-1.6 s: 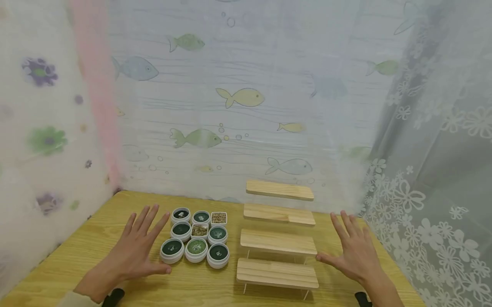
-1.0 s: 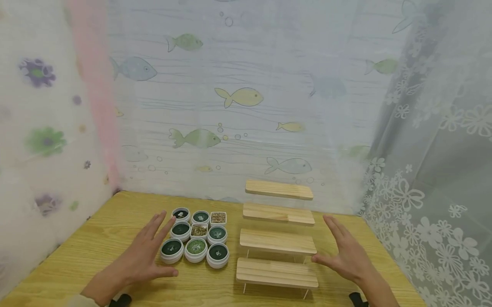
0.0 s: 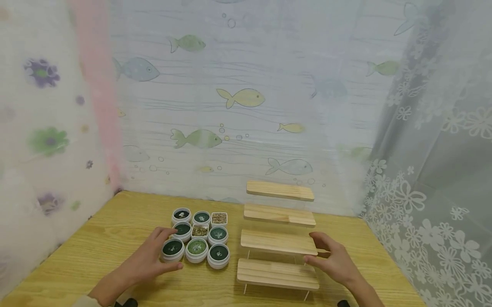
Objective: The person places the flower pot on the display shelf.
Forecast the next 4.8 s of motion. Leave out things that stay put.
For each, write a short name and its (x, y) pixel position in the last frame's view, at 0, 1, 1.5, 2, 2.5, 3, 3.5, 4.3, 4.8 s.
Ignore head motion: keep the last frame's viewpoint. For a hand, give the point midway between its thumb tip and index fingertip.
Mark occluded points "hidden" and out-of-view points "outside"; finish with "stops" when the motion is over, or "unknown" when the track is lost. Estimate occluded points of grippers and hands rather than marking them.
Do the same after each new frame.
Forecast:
round white pot with dark green top: (173, 250) (173, 250) (171, 250) (176, 240) (205, 235) (235, 225) (265, 207) (297, 185) (299, 185)
left hand: (179, 247) (175, 250) (174, 250) (178, 240) (206, 233) (236, 223) (265, 206) (296, 185) (298, 186)

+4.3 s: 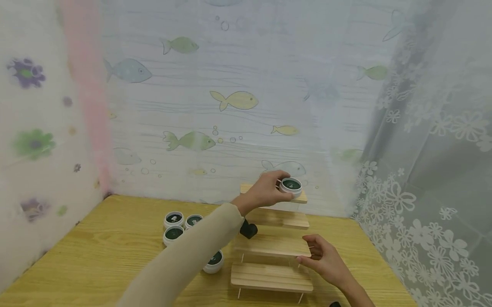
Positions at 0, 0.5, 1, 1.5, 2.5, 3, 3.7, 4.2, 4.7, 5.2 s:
left hand: (290, 187) (292, 187) (294, 186) (292, 185) (244, 215) (215, 232) (198, 247) (193, 252) stops

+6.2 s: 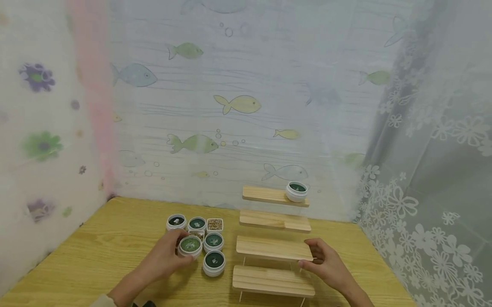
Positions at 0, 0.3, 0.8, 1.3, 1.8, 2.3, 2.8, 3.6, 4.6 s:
round white pot with light green top: (190, 246) (197, 242) (213, 236) (234, 227) (247, 211) (268, 189) (275, 186) stops
left hand: (191, 247) (197, 242) (213, 235) (234, 226) (247, 211) (266, 189) (273, 185) (274, 185) (241, 210)

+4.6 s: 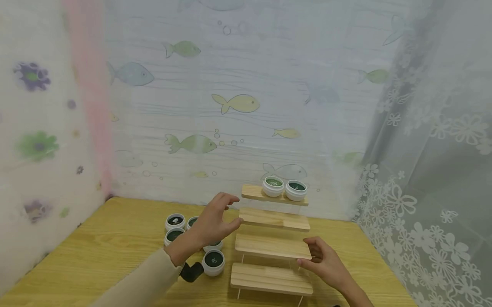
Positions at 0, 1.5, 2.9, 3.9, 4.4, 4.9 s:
round white pot with dark green top: (214, 262) (214, 262) (214, 262) (210, 260) (208, 250) (210, 240)
left hand: (240, 210) (218, 253) (216, 262) (212, 260) (210, 248) (211, 237)

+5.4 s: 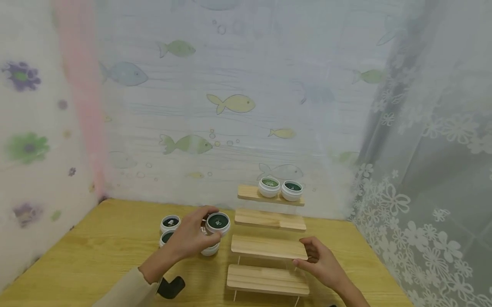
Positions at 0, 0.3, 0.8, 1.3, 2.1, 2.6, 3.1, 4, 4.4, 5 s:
round white pot with dark green top: (218, 224) (226, 215) (240, 195) (246, 185) stops
left hand: (218, 221) (227, 213) (238, 193) (245, 183) (246, 181) (242, 182) (227, 203) (193, 230) (183, 233) (174, 234)

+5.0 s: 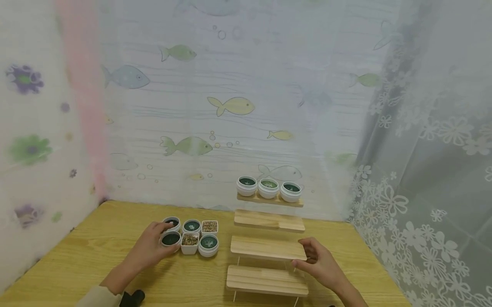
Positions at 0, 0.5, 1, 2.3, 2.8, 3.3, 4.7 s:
round white pot with dark green top: (171, 240) (171, 241) (170, 241) (168, 239) (171, 232) (186, 234) (273, 219)
left hand: (174, 235) (172, 240) (171, 240) (168, 238) (170, 231) (186, 233) (273, 219)

